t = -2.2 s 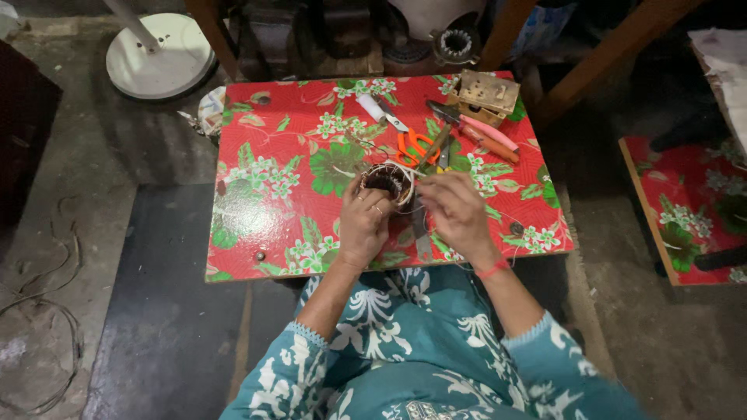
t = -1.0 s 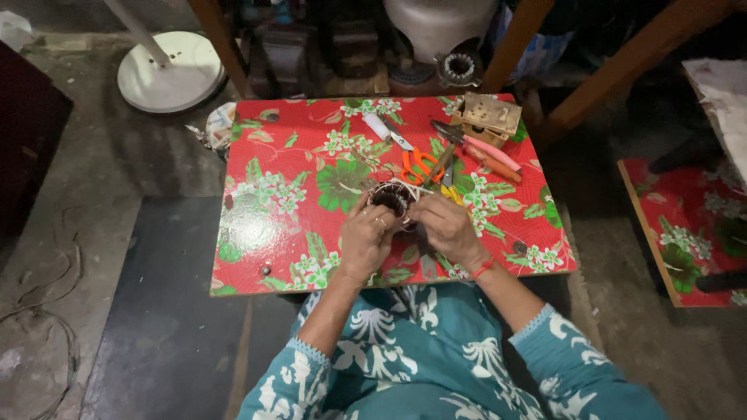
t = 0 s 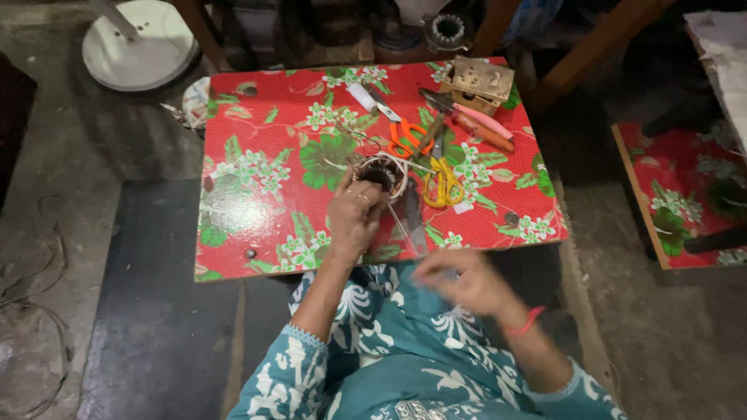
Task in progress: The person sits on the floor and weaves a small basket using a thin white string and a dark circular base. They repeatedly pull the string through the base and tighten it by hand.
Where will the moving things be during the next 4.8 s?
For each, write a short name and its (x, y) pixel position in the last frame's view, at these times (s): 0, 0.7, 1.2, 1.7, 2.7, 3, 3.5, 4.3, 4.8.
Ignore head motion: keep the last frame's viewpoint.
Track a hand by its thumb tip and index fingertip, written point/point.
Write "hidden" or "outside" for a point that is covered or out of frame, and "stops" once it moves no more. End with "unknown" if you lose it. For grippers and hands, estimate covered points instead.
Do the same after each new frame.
thin white string: (404, 233) (419, 221) (413, 216) (407, 217) (403, 217) (402, 216) (402, 214) (401, 217) (395, 204)
right hand: (427, 283)/(421, 277) (449, 176)/(456, 172) (440, 176)/(451, 181) (423, 220)/(426, 215) (418, 219)/(420, 218) (414, 216)/(417, 214) (414, 217)/(417, 214) (411, 218)/(412, 217) (405, 212)/(409, 215)

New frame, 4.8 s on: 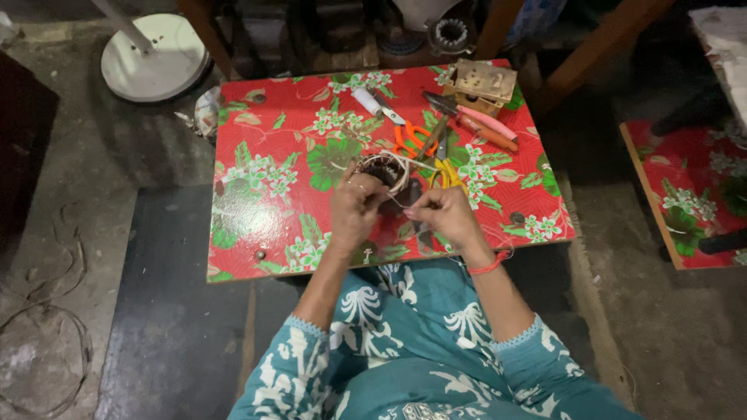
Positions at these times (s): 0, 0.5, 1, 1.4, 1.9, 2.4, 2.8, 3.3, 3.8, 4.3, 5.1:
thin white string: (400, 204) (403, 208) (415, 197) (400, 185) (400, 188) (398, 190) (397, 193) (481, 227) (484, 234) (482, 232) (423, 226)
left hand: (385, 192)/(383, 190) (378, 183)/(372, 179) (380, 180)/(373, 178) (378, 180)/(374, 176) (380, 180)/(374, 175) (382, 180)/(375, 176) (380, 190)/(379, 185) (381, 207)/(386, 201) (380, 208)/(385, 199) (381, 210)/(386, 201) (380, 206)/(380, 200)
right hand: (410, 212)/(414, 216) (421, 216)/(425, 218) (454, 180)/(461, 184) (404, 195)/(410, 200) (405, 196)/(410, 200) (403, 196)/(410, 200) (401, 202)/(407, 202) (406, 219)/(399, 204) (403, 205)/(402, 173) (392, 218)/(389, 194) (501, 152)/(495, 120)

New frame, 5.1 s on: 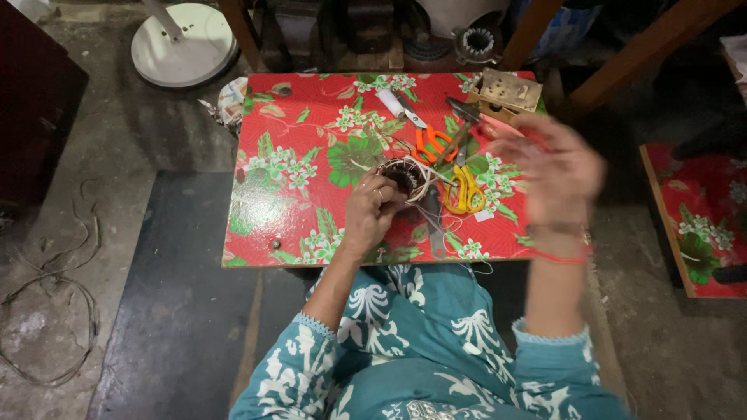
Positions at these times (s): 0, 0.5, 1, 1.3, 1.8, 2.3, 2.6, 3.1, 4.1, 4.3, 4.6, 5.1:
thin white string: (446, 229) (518, 219) (426, 205) (421, 203) (423, 200) (420, 203) (422, 201) (411, 212) (422, 233) (423, 230) (444, 198) (440, 207)
right hand: (532, 159)/(527, 126) outside (429, 198)/(435, 190) (426, 201)/(433, 194) (430, 196)/(449, 194) (426, 202)/(441, 197) (425, 200)/(440, 197) (416, 212)/(426, 211) (432, 240)/(415, 222) (425, 241)/(415, 222) (495, 213)/(478, 206) unknown

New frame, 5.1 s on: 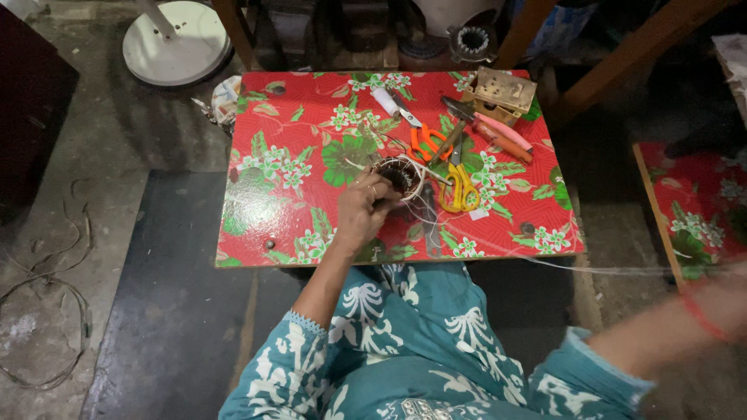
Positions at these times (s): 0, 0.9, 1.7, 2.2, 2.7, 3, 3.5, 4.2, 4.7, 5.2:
thin white string: (437, 203) (431, 216) (434, 195) (431, 200) (418, 198) (414, 199) (422, 197) (421, 200) (419, 223) (418, 216)

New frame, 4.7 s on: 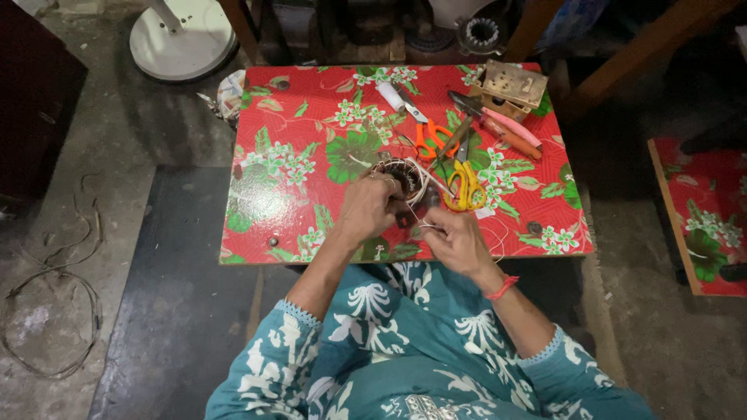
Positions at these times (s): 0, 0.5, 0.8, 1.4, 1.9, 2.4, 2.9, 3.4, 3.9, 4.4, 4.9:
thin white string: (420, 222) (420, 214) (414, 216) (409, 224) (478, 227) (414, 200) (469, 251) (474, 252) (479, 251) (477, 252) (485, 227)
right hand: (424, 227)/(427, 229) (416, 198)/(418, 216) (415, 207)/(418, 225) (407, 239)/(411, 226) (506, 189)/(513, 196) (428, 201)/(415, 194) (429, 203)/(415, 195) (432, 203)/(415, 197) (432, 201)/(415, 195) (426, 195)/(410, 188) (509, 181)/(510, 176)

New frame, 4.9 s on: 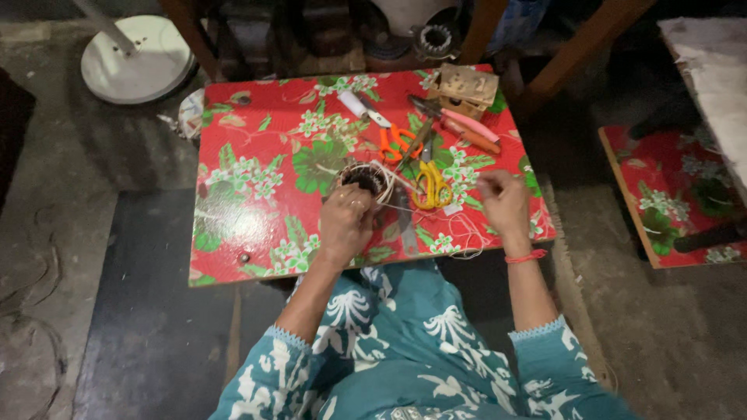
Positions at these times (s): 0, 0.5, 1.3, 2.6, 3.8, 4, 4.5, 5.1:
thin white string: (455, 226) (416, 209) (393, 202) (380, 203) (417, 233) (417, 232) (416, 228) (422, 228)
left hand: (369, 210)/(371, 205) (374, 207)/(374, 203) (361, 185)/(361, 182) (368, 202)/(367, 200) (361, 207)/(361, 201) (364, 206)/(363, 200) (363, 211)/(367, 200) (365, 204)/(362, 201)
right hand: (473, 180)/(473, 176) (444, 194)/(450, 196) (412, 209)/(415, 208) (380, 208)/(388, 204) (367, 195)/(362, 198) (374, 180)/(364, 183) (358, 187)/(361, 199) (378, 174)/(372, 181)

